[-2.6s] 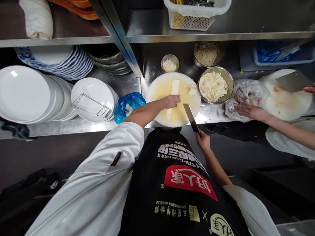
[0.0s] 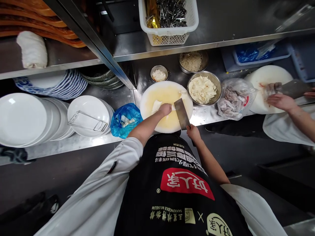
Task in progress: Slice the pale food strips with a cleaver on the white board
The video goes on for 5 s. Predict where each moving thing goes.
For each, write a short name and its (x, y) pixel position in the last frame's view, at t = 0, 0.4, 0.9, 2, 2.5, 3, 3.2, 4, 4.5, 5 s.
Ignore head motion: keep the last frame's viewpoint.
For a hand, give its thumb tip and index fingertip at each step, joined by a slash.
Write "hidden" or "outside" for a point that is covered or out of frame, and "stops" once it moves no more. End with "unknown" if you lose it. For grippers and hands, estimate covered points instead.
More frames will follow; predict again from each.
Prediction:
steel cleaver: (182, 113) (181, 113) (182, 114) (183, 118) (183, 123) (182, 123) (183, 126) (188, 123) (192, 123) (185, 121)
left hand: (171, 111)/(171, 110) (175, 110)/(175, 109) (165, 104)/(166, 105) (171, 119)/(173, 119) (170, 120)/(172, 120) (170, 120)/(171, 121) (169, 121)/(171, 122) (170, 119)/(172, 118) (186, 90)/(182, 87) (185, 96)/(182, 90)
right hand: (187, 126)/(187, 129) (187, 126)/(187, 128) (190, 127)/(190, 129) (193, 131)/(193, 133) (194, 137)/(194, 138) (193, 138)/(194, 140) (192, 139)/(194, 141) (196, 137)/(197, 139) (202, 137)/(202, 140) (200, 131)/(200, 133)

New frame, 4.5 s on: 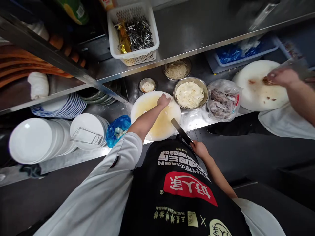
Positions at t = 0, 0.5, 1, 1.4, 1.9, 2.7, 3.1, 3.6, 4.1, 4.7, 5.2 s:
steel cleaver: (180, 130) (173, 128) (170, 127) (171, 122) (174, 119) (169, 124) (170, 123) (174, 121) (174, 123) (171, 118) (172, 121)
small bunch of pale food pieces: (170, 102) (170, 99) (166, 101) (162, 102) (159, 123) (159, 123) (159, 122) stops
right hand: (191, 143)/(192, 146) (187, 137)/(188, 139) (182, 135)/(184, 137) (183, 132)/(184, 135) (183, 129)/(184, 133) (180, 131)/(183, 134) (180, 130)/(184, 132) (183, 129)/(187, 131) (184, 131)/(187, 134) (181, 125)/(185, 128) (181, 130)/(185, 133)

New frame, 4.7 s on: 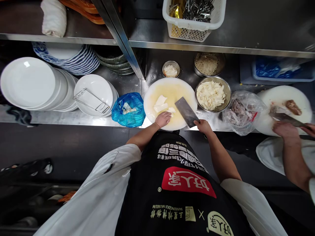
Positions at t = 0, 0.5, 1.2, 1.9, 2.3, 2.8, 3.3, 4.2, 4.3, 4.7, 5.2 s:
steel cleaver: (186, 111) (186, 115) (184, 117) (186, 113) (183, 112) (183, 118) (184, 115) (181, 116) (183, 110) (188, 116) (183, 116)
small bunch of pale food pieces: (171, 110) (172, 109) (169, 114) (174, 108) (174, 107) (173, 109) (174, 108) (174, 110) (174, 108) (174, 109) (181, 108)
left hand: (170, 120)/(172, 120) (173, 114)/(174, 108) (170, 116)/(168, 115) (171, 115)/(174, 113) (170, 116)/(174, 113) (169, 115)/(173, 114) (169, 115)/(173, 114) (168, 116)/(172, 114) (168, 116)/(172, 114) (170, 115)/(173, 113) (183, 110)/(181, 104)
right hand: (195, 121)/(196, 125) (193, 127)/(194, 130) (193, 128)/(193, 132) (193, 128)/(193, 130) (191, 128)/(191, 128) (191, 131)/(192, 133) (191, 133)/(192, 134) (190, 129)/(191, 131) (191, 126)/(192, 128) (196, 130)/(197, 133) (185, 129)/(188, 132)

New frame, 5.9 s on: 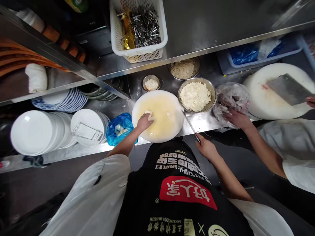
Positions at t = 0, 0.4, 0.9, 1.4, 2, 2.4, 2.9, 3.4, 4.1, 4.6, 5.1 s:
steel cleaver: (190, 124) (179, 128) (164, 115) (179, 124) (175, 118) (167, 104) (168, 109) (168, 117) (169, 124) (166, 130) (166, 134)
wide pale food strip: (149, 115) (148, 117) (136, 106) (150, 87) (160, 112) stops
left hand: (153, 120)/(152, 114) (151, 125)/(151, 123) (134, 99)/(137, 100) (153, 89)/(152, 87) (158, 135)/(160, 130) stops
right hand: (196, 141)/(194, 136) (181, 146)/(179, 138) (170, 129)/(167, 122) (184, 143)/(185, 134) (182, 132)/(182, 128) (175, 120)/(175, 116) (177, 125)/(178, 122) (178, 130)/(179, 129) (178, 139)/(179, 137) (178, 145)/(179, 144) (178, 149)/(179, 149)

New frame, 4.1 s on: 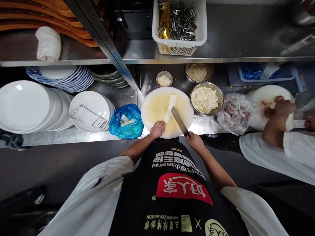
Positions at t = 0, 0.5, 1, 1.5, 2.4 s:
steel cleaver: (180, 121) (176, 125) (174, 129) (176, 122) (179, 104)
right hand: (187, 136)/(187, 135) (186, 142)/(186, 140) (186, 145)/(186, 146) (185, 135)/(185, 135) (188, 119)/(188, 119)

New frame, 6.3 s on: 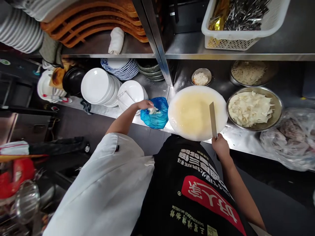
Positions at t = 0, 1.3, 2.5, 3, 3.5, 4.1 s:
steel cleaver: (213, 120) (218, 122) (217, 118) (217, 118) (216, 118) (194, 115)
narrow pale food strip: (152, 109) (201, 108) (202, 101) (196, 98) (193, 105) (187, 111)
left hand: (155, 106)/(153, 107) (196, 113)/(195, 114) (203, 107)/(205, 100) (189, 113)/(190, 110) (182, 122)/(184, 122) (180, 122)/(181, 122)
right hand: (214, 137)/(215, 137) (224, 142)/(224, 143) (226, 136)/(224, 137) (225, 137)/(224, 137) (223, 136)/(223, 137) (199, 127)/(203, 131)

